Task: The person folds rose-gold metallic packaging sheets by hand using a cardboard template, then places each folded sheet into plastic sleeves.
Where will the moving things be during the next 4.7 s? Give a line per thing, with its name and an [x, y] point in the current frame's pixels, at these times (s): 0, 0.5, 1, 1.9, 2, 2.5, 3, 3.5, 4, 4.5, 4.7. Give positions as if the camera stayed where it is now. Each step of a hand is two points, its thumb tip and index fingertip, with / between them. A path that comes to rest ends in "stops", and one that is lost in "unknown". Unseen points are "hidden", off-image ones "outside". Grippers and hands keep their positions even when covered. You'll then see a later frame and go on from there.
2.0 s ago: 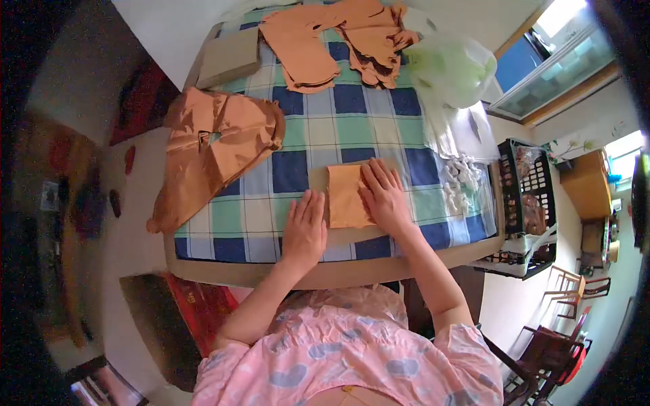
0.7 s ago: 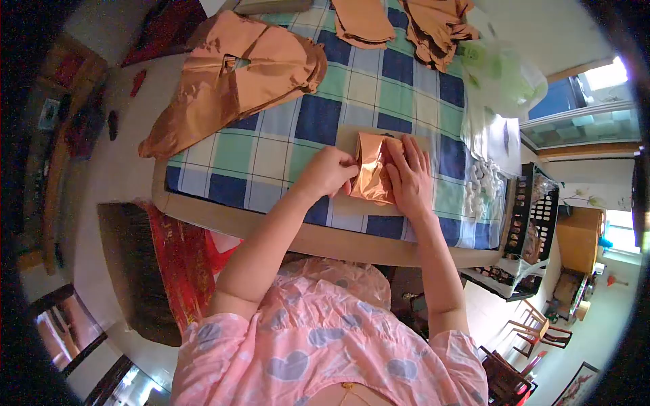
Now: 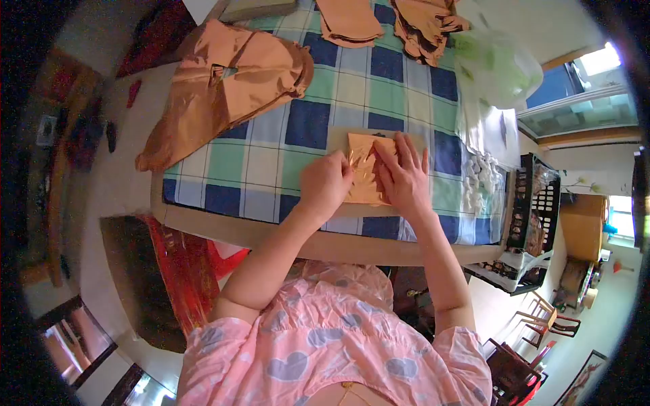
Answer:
left hand: [350, 168]/[341, 166] [345, 157]/[339, 142] [345, 163]/[339, 145] [363, 172]/[354, 134] [363, 172]/[350, 134] [351, 187]/[341, 135] [371, 174]/[369, 140] [377, 179]/[371, 140] [378, 182]/[375, 143] [374, 180]/[363, 138] [385, 182]/[389, 144]
right hand: [380, 170]/[378, 143] [370, 175]/[367, 148] [365, 177]/[361, 150] [373, 174]/[364, 151] [374, 172]/[364, 150] [376, 174]/[366, 150] [376, 173]/[378, 144] [418, 157]/[421, 140] [418, 163]/[421, 142] [398, 172]/[404, 145] [397, 172]/[404, 146]

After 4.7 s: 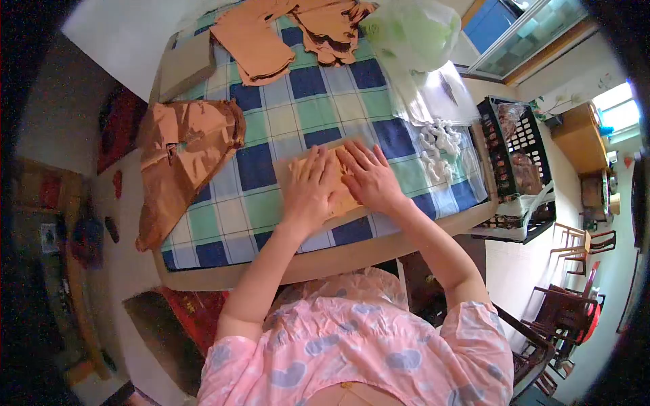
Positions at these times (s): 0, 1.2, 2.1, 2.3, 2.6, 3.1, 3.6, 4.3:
folded rose-gold foil sheet: [325, 185] [327, 170] [332, 168] [329, 169] stops
left hand: [339, 190]/[328, 155] [324, 186]/[327, 155] stops
right hand: [345, 177]/[343, 151] [366, 214]/[344, 195] [338, 203]/[334, 186] [401, 185]/[404, 177] [402, 175]/[403, 172] [339, 214]/[331, 191] [353, 210]/[352, 178] [350, 204]/[347, 179]

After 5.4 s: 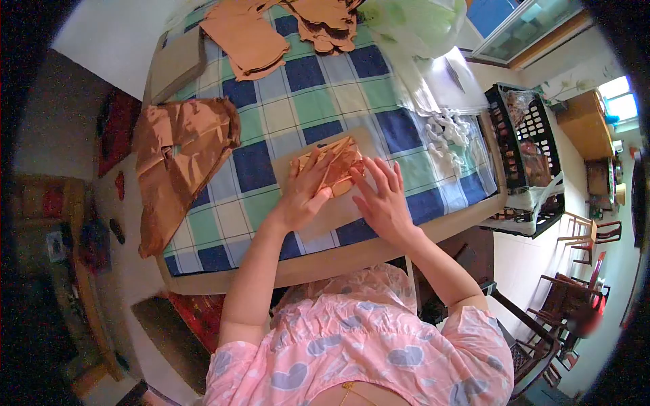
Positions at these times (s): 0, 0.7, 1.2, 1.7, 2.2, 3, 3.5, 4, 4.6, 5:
folded rose-gold foil sheet: [327, 167] [327, 168] [335, 176] [334, 175] [330, 181] stops
clear plastic sleeve: hidden hidden hidden hidden hidden hidden hidden [424, 82] [345, 111] [228, 138]
left hand: [326, 191]/[330, 153] [328, 191]/[331, 153] [342, 196]/[348, 168] [341, 199]/[350, 171] [338, 202]/[344, 179] [333, 183]/[321, 157] [347, 187]/[328, 153] stops
right hand: [359, 199]/[356, 172] [356, 190]/[351, 165] [363, 192]/[356, 163] [371, 171]/[376, 159] [337, 172]/[332, 148] [336, 172]/[330, 146] [343, 172]/[341, 141] [440, 87]/[445, 86] [428, 64]/[431, 62] [315, 103]/[312, 97]

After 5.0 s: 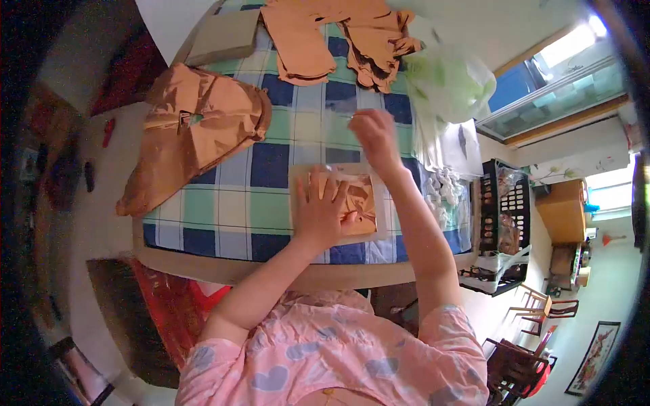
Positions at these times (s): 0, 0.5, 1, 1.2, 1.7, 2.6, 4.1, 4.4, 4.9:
folded rose-gold foil sheet: [341, 204] [340, 204] [342, 203] [341, 203] [343, 203] [385, 218] [346, 215] [343, 214] [342, 206]
brown cardboard backing card: [337, 204] [337, 204] [337, 204] [337, 204] [340, 204] [381, 217] [340, 214] [339, 213] [335, 210]
clear plastic sleeve: [340, 137] [322, 115] [332, 141] stops
left hand: [351, 215]/[344, 179] [353, 213]/[344, 178] [355, 213]/[346, 178] [355, 214]/[345, 178] [353, 214]/[347, 176] [324, 166]/[324, 155] [331, 185]/[330, 178] [330, 181]/[331, 172] [295, 192]/[294, 185]
right hand: [353, 130]/[354, 124] [347, 136]/[346, 129] [375, 179]/[376, 179] [388, 181]/[392, 180] [371, 182]/[376, 186] [416, 210]/[415, 208] [372, 192]/[397, 168] [357, 229]/[358, 194] [338, 235]/[333, 205]

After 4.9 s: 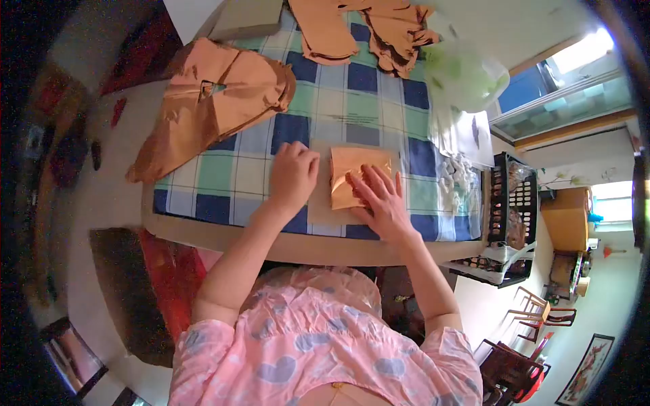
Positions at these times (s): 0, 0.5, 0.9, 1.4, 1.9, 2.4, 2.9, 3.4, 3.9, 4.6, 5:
folded rose-gold foil sheet: [362, 179] [358, 179] [356, 179] [357, 176] [360, 176] [360, 174] [360, 177] [358, 177] [361, 179] [364, 183] [361, 154]
brown cardboard backing card: [354, 183] [352, 183] [352, 183] [352, 183] [352, 183] [352, 183] [352, 183] [352, 183] [354, 185] [360, 183] [352, 154]
left hand: [316, 162]/[315, 155] [320, 186]/[328, 176] [318, 194]/[324, 186] [329, 208]/[333, 199] [323, 227]/[332, 203] [336, 186]/[340, 160] [338, 187]/[340, 160] [337, 188]/[338, 160] [339, 184]/[340, 161] [322, 170]/[325, 149] [342, 149]/[340, 136]
right hand: [356, 208]/[354, 176] [348, 192]/[341, 171] [347, 192]/[337, 172] [348, 192]/[337, 171] [348, 199]/[341, 172] [346, 202]/[343, 173] [355, 180]/[354, 159] [361, 182]/[359, 160] [371, 223]/[360, 198] [374, 217]/[359, 194] [381, 191]/[363, 169]

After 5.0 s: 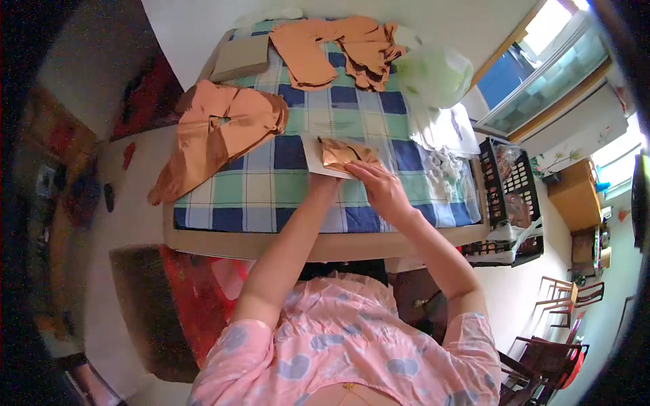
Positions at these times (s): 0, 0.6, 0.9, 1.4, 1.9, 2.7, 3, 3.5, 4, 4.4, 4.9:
folded rose-gold foil sheet: [348, 155] [348, 147] [347, 147] [348, 146] [351, 142] [344, 139] stops
brown cardboard backing card: [342, 158] [344, 150] [343, 148] [344, 148] [346, 144] [339, 142] stops
clear plastic sleeve: [340, 120] [339, 121] [339, 125] [339, 133] [345, 136] [340, 143] [340, 143] [340, 144] stops
left hand: [334, 158]/[332, 149] [328, 148]/[334, 144] [326, 144]/[330, 139] [323, 135]/[331, 135] [347, 158]/[351, 156] [348, 166]/[357, 172] [353, 167]/[359, 174] [348, 169]/[355, 173] [343, 208]/[338, 216] [358, 254]/[362, 275] [381, 269]/[384, 287]
right hand: [370, 182]/[350, 164] [369, 170]/[352, 154] [369, 172]/[352, 157] [371, 167]/[357, 154] [361, 169]/[349, 152] [360, 174]/[355, 162] [357, 168]/[356, 163] [355, 170]/[357, 167] [365, 195]/[364, 186] [455, 277]/[447, 265] [453, 300]/[425, 311]

